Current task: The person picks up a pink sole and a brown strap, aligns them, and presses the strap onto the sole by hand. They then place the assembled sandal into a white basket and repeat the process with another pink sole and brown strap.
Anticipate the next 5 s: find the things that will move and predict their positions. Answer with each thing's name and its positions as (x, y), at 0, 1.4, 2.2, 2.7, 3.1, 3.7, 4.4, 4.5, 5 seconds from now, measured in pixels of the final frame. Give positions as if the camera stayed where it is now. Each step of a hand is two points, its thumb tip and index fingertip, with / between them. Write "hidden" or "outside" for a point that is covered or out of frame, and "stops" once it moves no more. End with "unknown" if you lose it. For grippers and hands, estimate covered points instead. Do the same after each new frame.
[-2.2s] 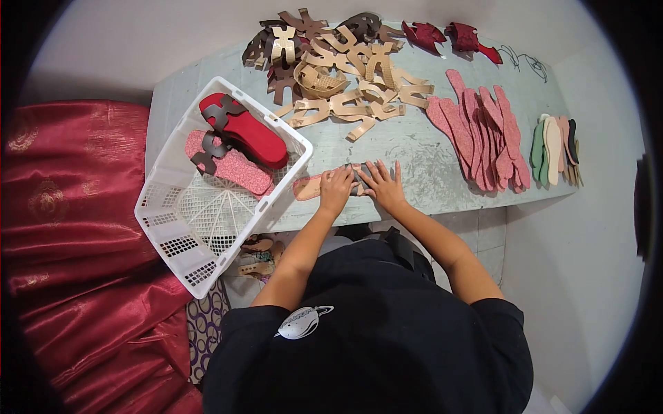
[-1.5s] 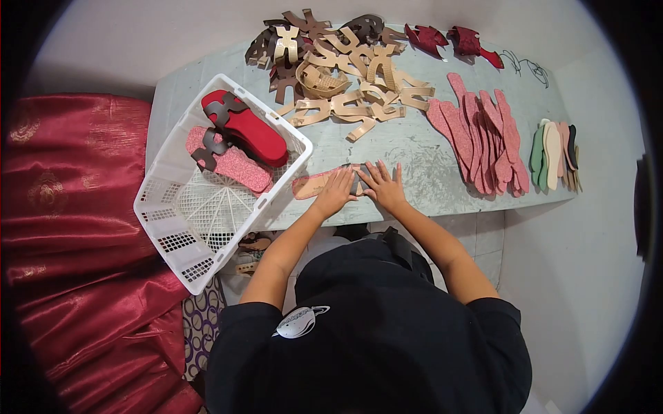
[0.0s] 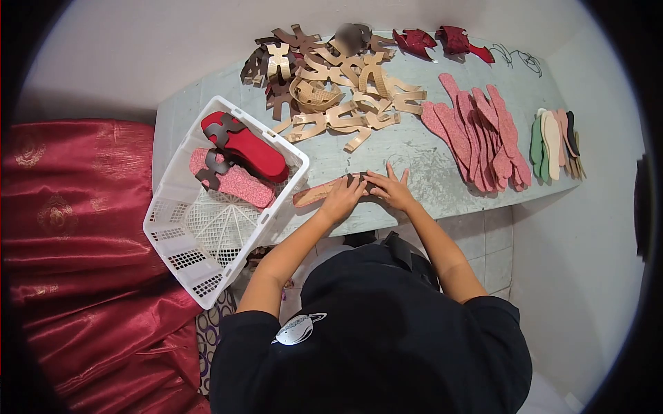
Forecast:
pink sandal with attached brown strap: (338, 188) (338, 191) (338, 190) (323, 189) (308, 196) (224, 198) (225, 182) (227, 182) (234, 177)
left hand: (360, 195)/(364, 181) (363, 193)/(365, 185) (342, 176)/(338, 172) (317, 175)/(313, 173) (293, 182)/(284, 170) (205, 186)/(197, 180) (205, 171)/(202, 173) (207, 171)/(203, 173) (214, 164)/(211, 170)
right hand: (370, 194)/(366, 178) (370, 195)/(367, 179) (352, 172)/(347, 162) (331, 176)/(325, 160) (304, 178)/(297, 164) (220, 172)/(209, 157) (248, 164)/(235, 155) (248, 167)/(236, 158) (251, 170)/(242, 161)

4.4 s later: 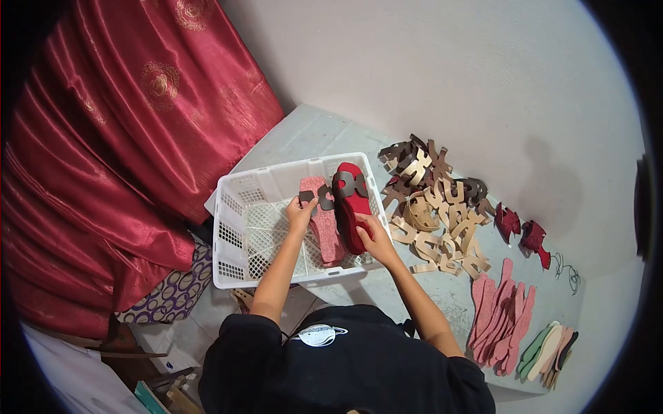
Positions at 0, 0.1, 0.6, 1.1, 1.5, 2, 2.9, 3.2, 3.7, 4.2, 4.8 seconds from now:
pink speckled sole: (511, 318) (511, 318) (511, 318) (511, 318) (511, 318) (511, 318) (511, 318) (511, 318) (511, 318) (510, 330) (520, 333)
left hand: (318, 199)/(312, 197) (317, 200)/(312, 198) (324, 199)/(316, 199) (325, 200)/(309, 191) (314, 200)/(294, 192) (314, 202)/(298, 192) (320, 199)/(297, 184) (396, 227)/(400, 212) (460, 314)/(477, 301) (479, 335)/(478, 330) (477, 314)/(477, 315)
right hand: (360, 229)/(357, 215) (359, 231)/(357, 218) (358, 234)/(357, 223) (357, 237)/(356, 224) (358, 237)/(357, 225) (359, 237)/(358, 224) (367, 237)/(366, 225) (412, 252)/(414, 240) (480, 329)/(485, 325) (501, 352)/(496, 352) (524, 335)/(519, 335)

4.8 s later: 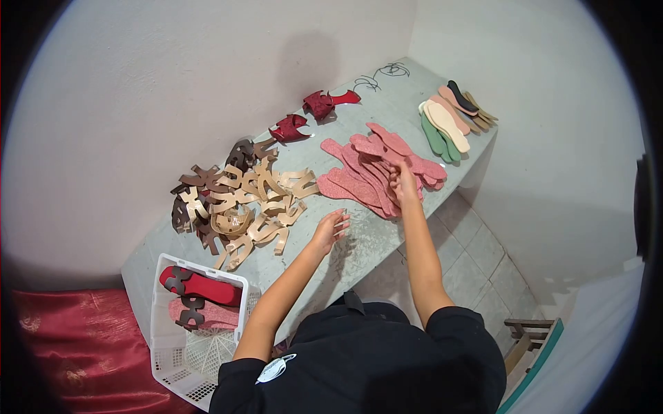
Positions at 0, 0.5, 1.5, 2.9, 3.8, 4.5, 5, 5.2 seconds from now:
pink speckled sole: (392, 164) (345, 196) (235, 228) (227, 217) (240, 232) stops
dark brown H-shaped strap: (241, 153) (241, 153) (241, 153) (239, 155) (287, 186) (287, 210) (250, 166) (282, 189)
left hand: (339, 212)/(344, 210) (328, 209)/(334, 209) (234, 233)/(235, 226) (227, 222)/(228, 215) (238, 235)/(241, 230) (246, 236)/(249, 232) (242, 238)/(244, 232) (241, 237)/(243, 231)
right hand: (395, 160)/(393, 165) (342, 227)/(343, 229) (270, 230)/(272, 232) (256, 133)/(245, 142) (283, 191)/(283, 195) (295, 213)/(296, 204) (247, 161)/(248, 155) (265, 179)/(269, 174)

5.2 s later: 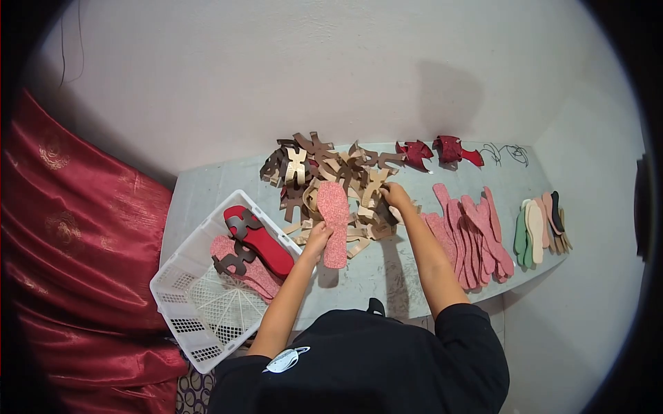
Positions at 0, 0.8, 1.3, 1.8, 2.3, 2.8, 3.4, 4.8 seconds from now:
pink speckled sole: (335, 224) (344, 226) (345, 229) (350, 254) (346, 259) (345, 260) (345, 268) (345, 294)
dark brown H-shaped strap: (384, 204) (376, 194) (345, 205) (348, 235) (341, 242) (338, 243) (342, 254) (358, 292)
left hand: (335, 226)/(337, 221) (341, 231)/(344, 222) (343, 240)/(345, 225) (348, 268)/(348, 251) (343, 260)/(344, 252) (339, 261)/(344, 255) (341, 253)/(343, 247) (358, 324)/(360, 290)
right hand: (380, 187)/(384, 186) (393, 176)/(386, 173) (369, 216)/(367, 218) (367, 244)/(367, 237) (361, 250)/(365, 238) (360, 250)/(359, 242) (361, 260)/(360, 252) (391, 306)/(385, 297)

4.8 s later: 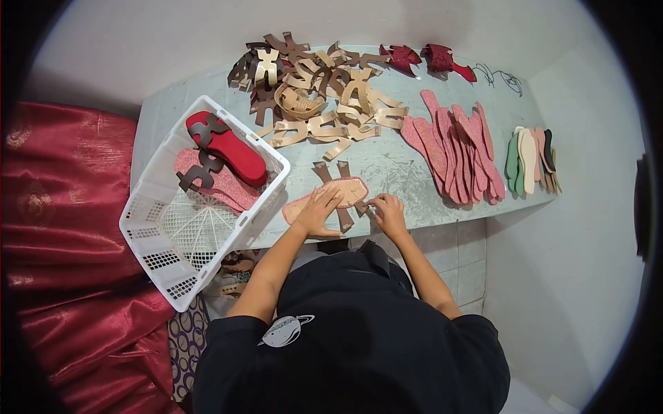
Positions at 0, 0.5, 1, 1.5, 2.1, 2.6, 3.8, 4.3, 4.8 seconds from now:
left hand: (342, 236)/(342, 196) (346, 224)/(342, 195) (340, 213)/(344, 194) (340, 213)/(346, 193) (339, 212)/(346, 194) (337, 212)/(343, 192) (336, 213)/(343, 190) (333, 179)/(330, 161) (335, 168)/(333, 150)
right hand: (377, 215)/(370, 204) (371, 211)/(364, 203) (365, 214)/(361, 211) (365, 213)/(361, 210) (354, 198)/(353, 194) (352, 197)/(352, 192) (352, 201)/(382, 161) (353, 200)/(386, 161) (352, 200)/(390, 170)

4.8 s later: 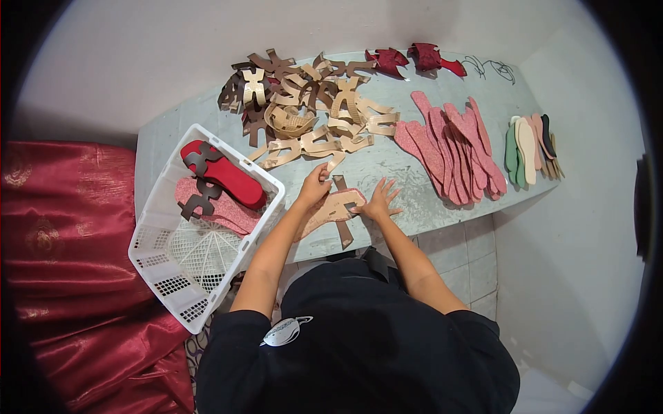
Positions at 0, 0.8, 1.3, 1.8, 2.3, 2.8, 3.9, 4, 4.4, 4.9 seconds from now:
left hand: (331, 183)/(327, 165) (340, 177)/(340, 176) (344, 187)/(344, 185) (345, 197)/(344, 194) (345, 199)/(344, 194) (343, 204)/(347, 196) (342, 219)/(346, 206) (343, 222)/(346, 207) (329, 241)/(331, 214) (336, 243)/(326, 210)

